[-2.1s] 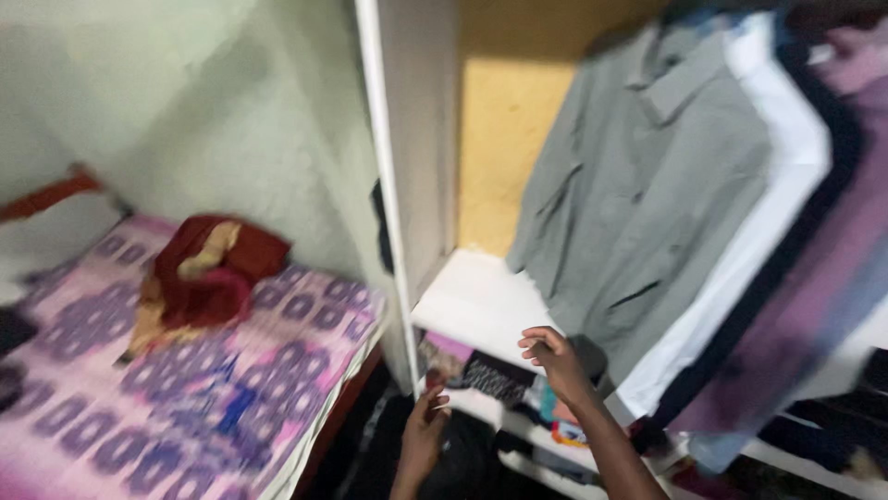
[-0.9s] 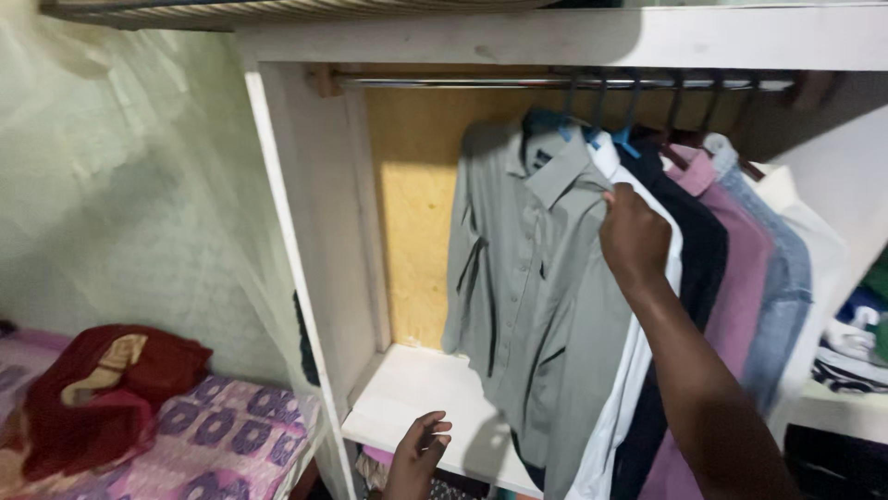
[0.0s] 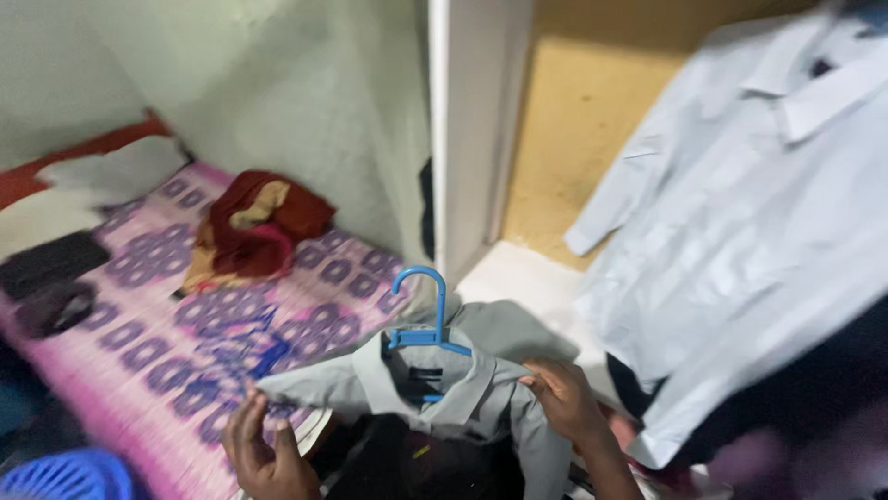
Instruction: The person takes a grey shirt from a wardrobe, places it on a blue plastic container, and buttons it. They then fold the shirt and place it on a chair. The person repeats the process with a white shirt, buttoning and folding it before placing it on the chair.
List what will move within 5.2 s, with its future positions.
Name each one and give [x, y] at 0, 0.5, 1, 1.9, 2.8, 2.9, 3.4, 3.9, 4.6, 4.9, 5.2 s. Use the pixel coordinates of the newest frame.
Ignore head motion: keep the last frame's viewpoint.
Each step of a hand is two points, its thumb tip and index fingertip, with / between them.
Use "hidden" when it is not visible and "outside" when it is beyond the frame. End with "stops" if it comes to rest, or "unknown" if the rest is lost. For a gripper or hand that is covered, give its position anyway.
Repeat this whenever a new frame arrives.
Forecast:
grey button-up shirt: [437, 389] [291, 497] outside outside outside outside outside stops
blue plastic shirt hanger: [430, 339] [277, 408] outside outside outside outside outside stops
left hand: [279, 418]/[262, 402] outside outside outside outside outside outside outside outside outside outside
right hand: [524, 379]/[527, 365] [366, 383]/[367, 374] outside outside outside outside unknown

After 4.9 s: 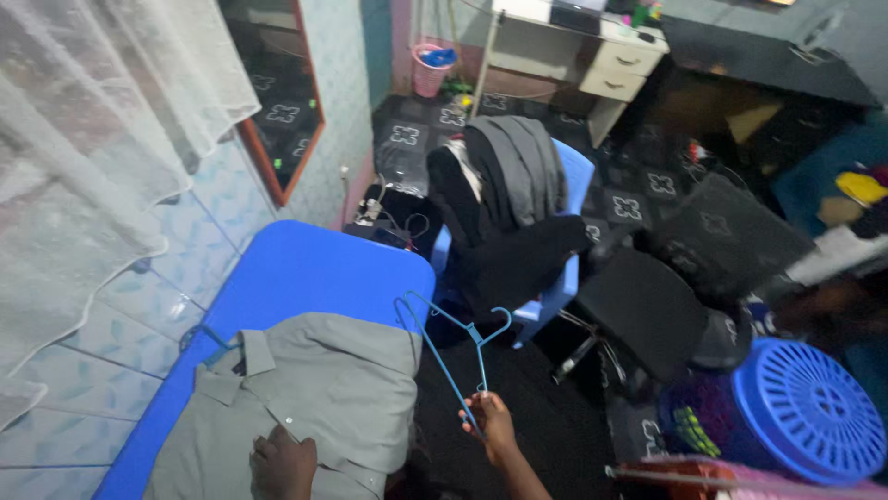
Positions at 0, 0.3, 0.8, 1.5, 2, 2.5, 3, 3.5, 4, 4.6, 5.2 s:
light blue empty plastic hanger: [461, 350] [506, 375] [569, 419] [633, 434] [658, 461] outside outside outside outside outside hidden
left hand: [305, 443]/[278, 435] [379, 443]/[359, 414] [479, 491]/[478, 456] outside/[612, 499] outside outside outside outside outside [605, 477]/[608, 482] [365, 438]/[367, 433]
right hand: [485, 390]/[473, 395] [526, 426]/[513, 428] [584, 479]/[571, 468] outside/[649, 497] outside outside outside outside outside [697, 496]/[686, 484] [483, 414]/[474, 408]

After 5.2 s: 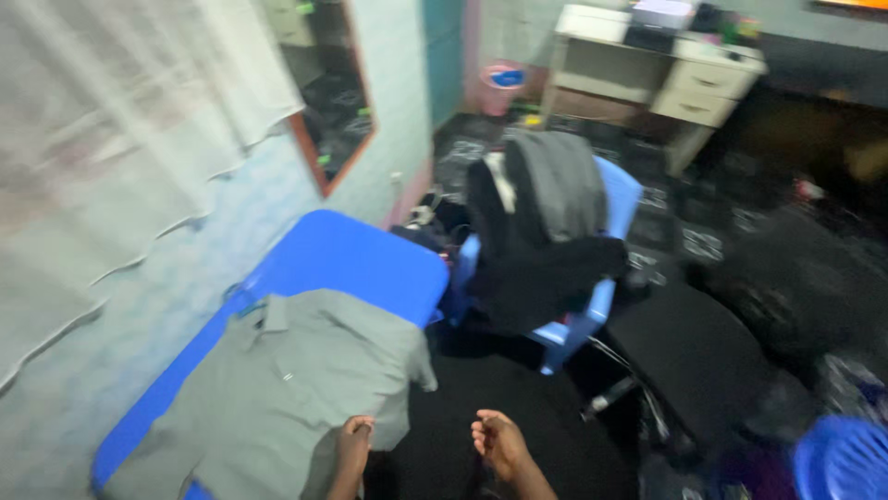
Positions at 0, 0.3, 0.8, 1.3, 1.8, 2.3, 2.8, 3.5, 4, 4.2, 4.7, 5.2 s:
grey button-up shirt: [284, 396] [284, 396] [284, 396] [307, 425] [335, 417] [335, 417] [341, 362] [339, 376] [335, 359] [337, 349] [341, 329] [341, 325]
left hand: [372, 415]/[376, 411] [314, 444]/[297, 422] [330, 458]/[311, 451] [303, 454]/[299, 453] [244, 412]/[204, 397] [286, 353]/[246, 331] [289, 352]/[247, 332] [296, 334]/[258, 322] [299, 335]/[258, 321] [298, 338]/[258, 324] [300, 339]/[260, 322] [303, 329]/[263, 313]
right hand: [486, 418]/[479, 410] [409, 388]/[402, 386] [357, 358]/[353, 345] [367, 338]/[365, 325] [369, 356]/[363, 328] [405, 328]/[396, 304] [443, 309]/[440, 288] [442, 269]/[449, 270] [438, 297]/[444, 292] [439, 286]/[446, 288] [430, 282]/[426, 266] [415, 335]/[408, 311]

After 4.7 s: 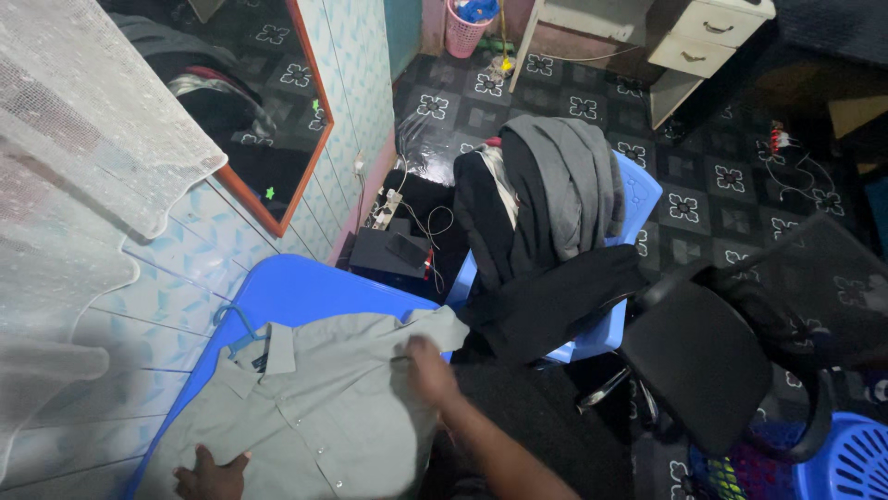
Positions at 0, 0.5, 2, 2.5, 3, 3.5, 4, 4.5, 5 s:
grey button-up shirt: [305, 417] [305, 422] [305, 422] [306, 482] [310, 473] [316, 475] [309, 477] [303, 471] [307, 481]
left hand: [254, 447]/[194, 435] [257, 444]/[197, 431] outside/[239, 486] [268, 440]/[261, 438] [277, 434]/[278, 432] [282, 441]/[286, 441] [279, 446]/[281, 441] [278, 452]/[281, 450] [284, 458]/[289, 457]
right hand: [417, 366]/[409, 344] [406, 439]/[393, 406] [341, 463]/[336, 450] [287, 470]/[283, 448] [277, 439]/[280, 443] [288, 436]/[290, 443] [285, 446]/[288, 443] [286, 450]/[287, 447] [291, 471]/[297, 467]

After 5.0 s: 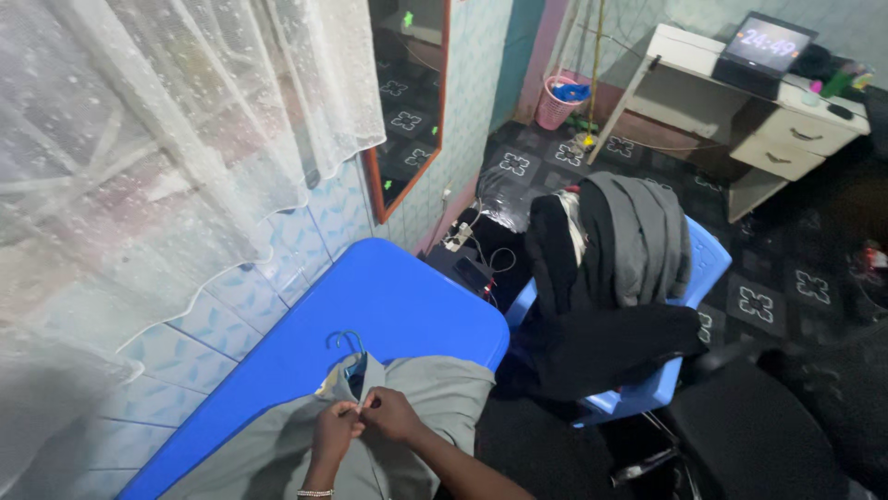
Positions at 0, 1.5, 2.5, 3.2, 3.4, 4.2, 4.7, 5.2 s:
left hand: [359, 403]/[362, 405] [376, 423]/[373, 418] [373, 418]/[373, 415] [372, 421]/[369, 421] [373, 423]/[370, 418] [373, 427]/[368, 431] [376, 416]/[367, 409] [370, 420]/[368, 416]
right hand: [365, 412]/[370, 411] [392, 394]/[395, 400] [377, 422]/[383, 424] [378, 420]/[382, 423] [377, 419]/[384, 420] [378, 416]/[379, 423] [377, 413]/[374, 420] [375, 421]/[370, 426]

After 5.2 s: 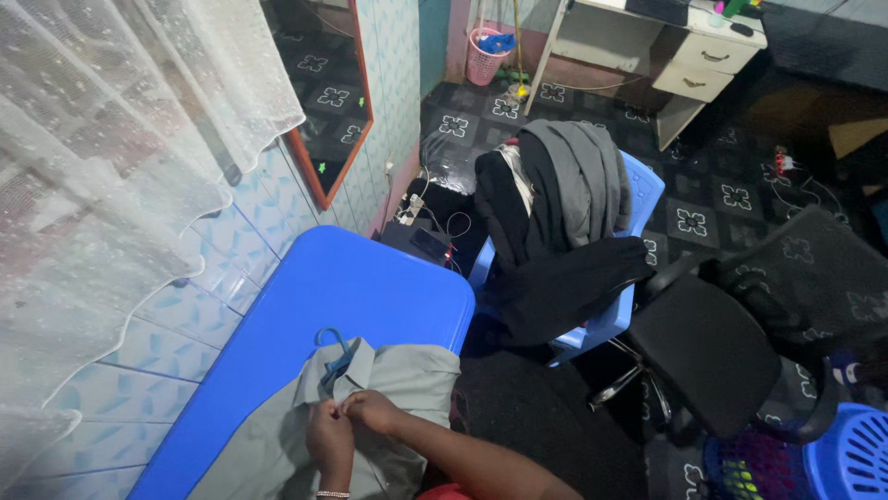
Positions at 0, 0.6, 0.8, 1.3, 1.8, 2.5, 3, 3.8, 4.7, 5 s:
grey button-up shirt: [347, 428] [349, 425] [349, 422] [347, 419] [348, 417] [354, 418] [345, 422] [340, 440] [332, 399] [341, 368]
blue plastic shirt hanger: [340, 362] [340, 362] [340, 362] [340, 362] [340, 362] [340, 362] [340, 362] [318, 337] [292, 300] [308, 278]
left hand: [340, 409]/[336, 405] [344, 397]/[341, 393] [357, 418]/[351, 410] [352, 413]/[353, 412] [359, 415]/[358, 419] [355, 421]/[353, 421] [361, 427]/[356, 428] [323, 442]/[288, 423] [313, 402]/[272, 380] [323, 363]/[284, 339]
right hand: [344, 408]/[340, 414] [357, 405]/[359, 398] [355, 406]/[357, 396] [360, 421]/[363, 421] [356, 417]/[362, 426] [356, 408]/[361, 417] [362, 395]/[364, 406] [370, 381]/[375, 345] [375, 356]/[366, 332] [405, 420]/[388, 399]

